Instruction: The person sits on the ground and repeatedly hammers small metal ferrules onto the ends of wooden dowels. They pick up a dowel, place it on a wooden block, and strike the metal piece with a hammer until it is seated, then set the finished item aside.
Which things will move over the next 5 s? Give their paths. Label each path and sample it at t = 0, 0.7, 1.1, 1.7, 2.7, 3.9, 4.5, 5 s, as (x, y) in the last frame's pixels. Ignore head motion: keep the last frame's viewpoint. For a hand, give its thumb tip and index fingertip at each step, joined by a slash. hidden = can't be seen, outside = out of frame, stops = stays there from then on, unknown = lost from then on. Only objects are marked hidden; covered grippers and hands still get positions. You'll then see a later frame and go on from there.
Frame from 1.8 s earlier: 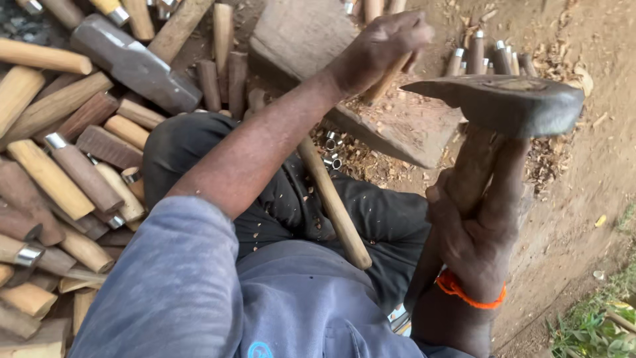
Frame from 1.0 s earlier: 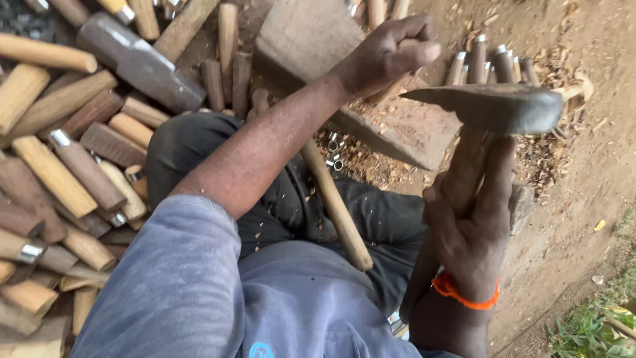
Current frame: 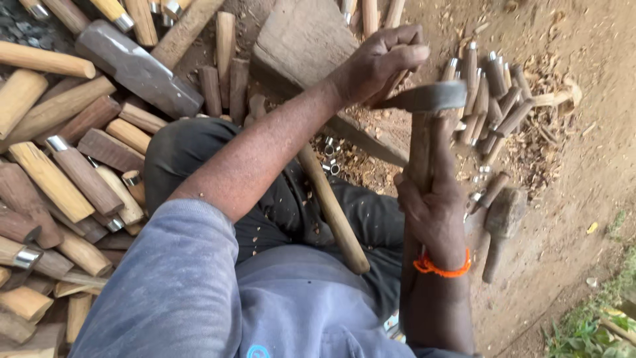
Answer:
steel adze with wooden handle: (421, 137) (465, 145) (481, 157) (439, 135) (449, 149) (434, 155) (501, 169) (456, 137)
short wooden dowel handle: (392, 82) (388, 80) (392, 86) (396, 87) (396, 87) (383, 82) (377, 91) (375, 90)
left hand: (424, 56)/(416, 66) (421, 63)/(407, 65) (425, 61)/(413, 74) (430, 67)/(412, 74) (427, 73)/(414, 76) (408, 42)/(420, 73) (409, 54)/(396, 69) (416, 60)/(400, 75)
right hand: (409, 189)/(454, 127) (424, 182)/(478, 129) (430, 193)/(510, 143) (410, 179)/(467, 117) (417, 186)/(474, 133) (409, 192)/(454, 143) (448, 203)/(540, 139) (430, 178)/(498, 106)

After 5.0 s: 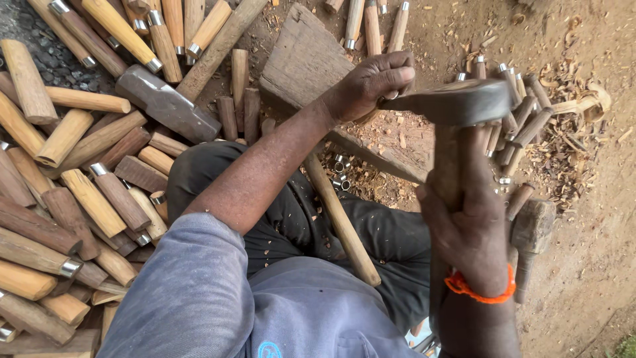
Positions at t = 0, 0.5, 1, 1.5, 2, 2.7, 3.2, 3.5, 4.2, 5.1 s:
steel adze with wooden handle: (448, 147) (465, 165) (517, 194) (459, 154) (424, 150) (481, 163) (437, 153) (442, 161) (425, 155) (412, 143)
short wooden dowel handle: (376, 107) (382, 126) (370, 110) (370, 111) (366, 110) (370, 104) (365, 103) (416, 61) (380, 80) (370, 84)
left hand: (411, 77)/(399, 91) (408, 62)/(403, 89) (405, 67)/(391, 85) (403, 68)/(389, 86) (401, 64)/(389, 87) (402, 58)/(392, 81) (400, 73)/(386, 71) (397, 52)/(384, 33) (391, 51)/(408, 58) (379, 57)/(385, 79)
right hand: (428, 189)/(484, 115) (433, 198)/(504, 126) (460, 219)/(571, 161) (431, 197)/(495, 132) (423, 189)/(469, 123) (443, 210)/(519, 150) (420, 197)/(458, 140) (422, 198)/(465, 149) (410, 193)/(447, 136) (400, 184)/(444, 117)

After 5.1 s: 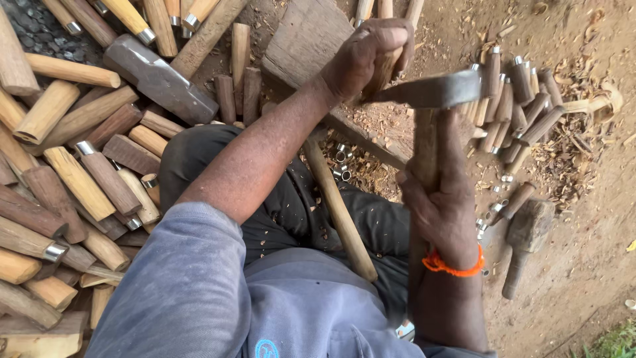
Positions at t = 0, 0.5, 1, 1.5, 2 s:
steel adze with wooden handle: (425, 134) (417, 137) (450, 135) (455, 138) (472, 158)
right hand: (408, 176)/(462, 108) (409, 171)/(463, 104) (419, 174)/(478, 111) (424, 185)/(490, 126) (436, 196)/(509, 135)

